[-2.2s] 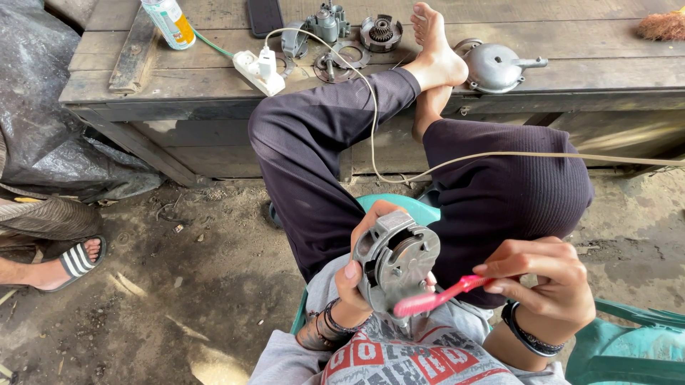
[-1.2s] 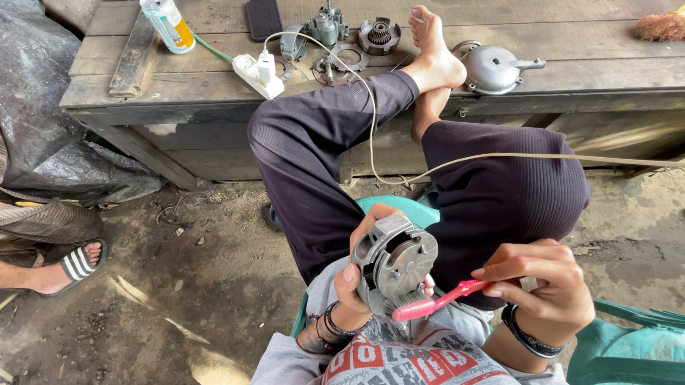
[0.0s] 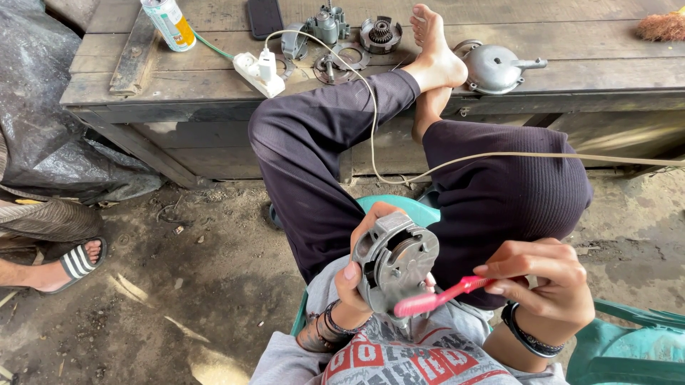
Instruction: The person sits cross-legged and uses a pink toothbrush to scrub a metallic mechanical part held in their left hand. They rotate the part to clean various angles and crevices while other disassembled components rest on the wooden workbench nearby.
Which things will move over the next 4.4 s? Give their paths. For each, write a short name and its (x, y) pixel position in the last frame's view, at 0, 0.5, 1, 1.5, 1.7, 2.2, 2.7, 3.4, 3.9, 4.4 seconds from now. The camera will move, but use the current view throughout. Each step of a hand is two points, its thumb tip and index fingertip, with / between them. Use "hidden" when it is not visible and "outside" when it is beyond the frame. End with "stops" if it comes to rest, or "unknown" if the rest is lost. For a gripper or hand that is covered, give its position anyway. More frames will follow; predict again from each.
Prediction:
pink toothbrush: (474, 282) (479, 272) (480, 269) (477, 272) (473, 285) (474, 280) (478, 273) (476, 281) (474, 285) (474, 286)

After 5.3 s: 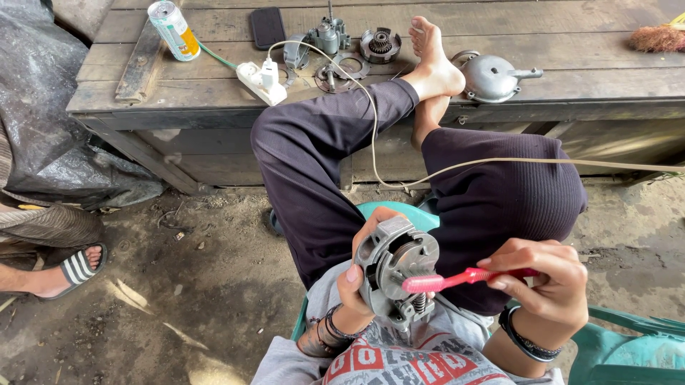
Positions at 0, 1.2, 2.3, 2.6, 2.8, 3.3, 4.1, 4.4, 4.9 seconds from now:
pink toothbrush: (477, 275) (472, 289) stops

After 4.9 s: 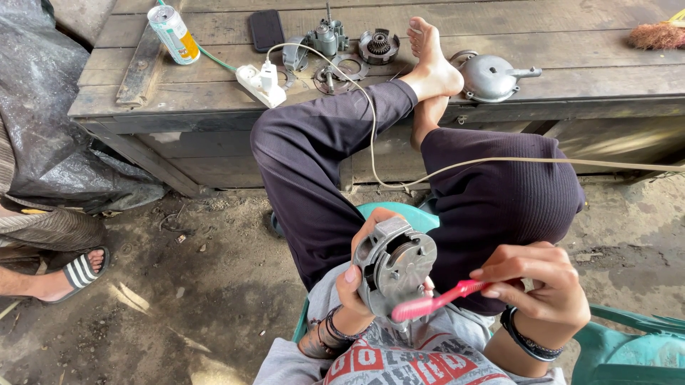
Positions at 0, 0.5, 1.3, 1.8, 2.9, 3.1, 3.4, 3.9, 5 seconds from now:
round metal mechanical part with spring: (395, 272) (397, 271) (396, 269) (396, 270) (399, 271) (396, 270) (393, 253) (413, 256) (434, 265)
pink toothbrush: (470, 287) (473, 282) (471, 287) (470, 288) (472, 283) (485, 281) (513, 255) (560, 240) (507, 264)
left hand: (359, 268)/(402, 234) (360, 269)/(403, 234) (360, 268)/(402, 233) (359, 268)/(401, 233) (361, 270)/(404, 236) (359, 268)/(397, 232) (354, 264)/(422, 242) (365, 275)/(434, 208) (368, 301)/(439, 187)
right hand: (485, 291)/(481, 277) (485, 290)/(480, 277) (487, 290)/(482, 278) (486, 289)/(483, 278) (486, 288)/(480, 277) (498, 286)/(494, 268) (532, 275)/(528, 277) (636, 293)/(599, 277) (558, 247)/(550, 251)

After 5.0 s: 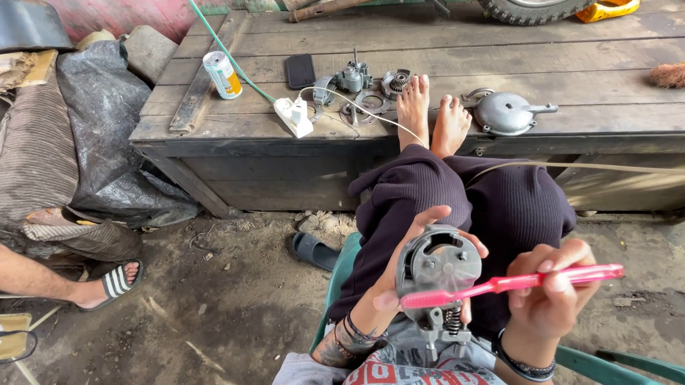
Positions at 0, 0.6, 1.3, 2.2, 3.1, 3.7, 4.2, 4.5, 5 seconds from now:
round metal mechanical part with spring: (438, 280) (440, 285) (431, 271) (441, 271) (427, 276) (422, 277) stops
pink toothbrush: (510, 283) (525, 288) (523, 285) (524, 273) (509, 292) (511, 285) (520, 282) (510, 294) (509, 294)
left hand: (375, 311)/(444, 209) (384, 328)/(441, 230) (379, 320)/(415, 207) (418, 332)/(429, 210) (387, 325)/(421, 206) (379, 327)/(417, 210) stops
right hand: (558, 268)/(552, 273) (574, 276)/(558, 280) (576, 276)/(559, 281) (573, 274)/(555, 276) (558, 298)/(531, 291) (564, 290)/(534, 283) (568, 290)/(541, 286) (563, 295)/(535, 289) (563, 292)/(535, 290)

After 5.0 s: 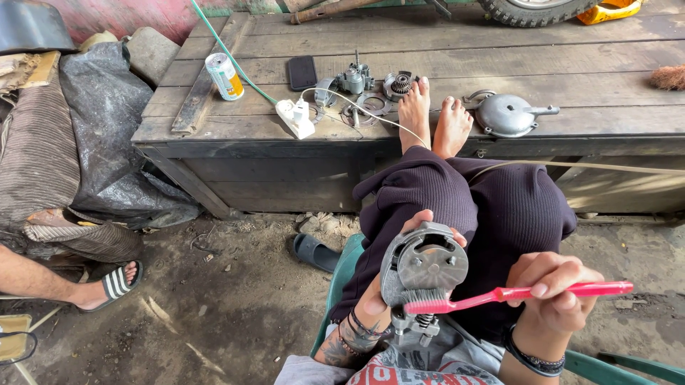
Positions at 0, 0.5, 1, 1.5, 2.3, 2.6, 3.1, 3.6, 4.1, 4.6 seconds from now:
pink toothbrush: (512, 294) (514, 288) (514, 288) (516, 285) (518, 292) (519, 290) (515, 292) (521, 282) stops
left hand: (379, 326)/(421, 211) (379, 326)/(424, 212) (378, 321)/(425, 209) (381, 317)/(429, 206) (378, 321)/(428, 209) (375, 322)/(426, 212) (378, 315)/(430, 206) stops

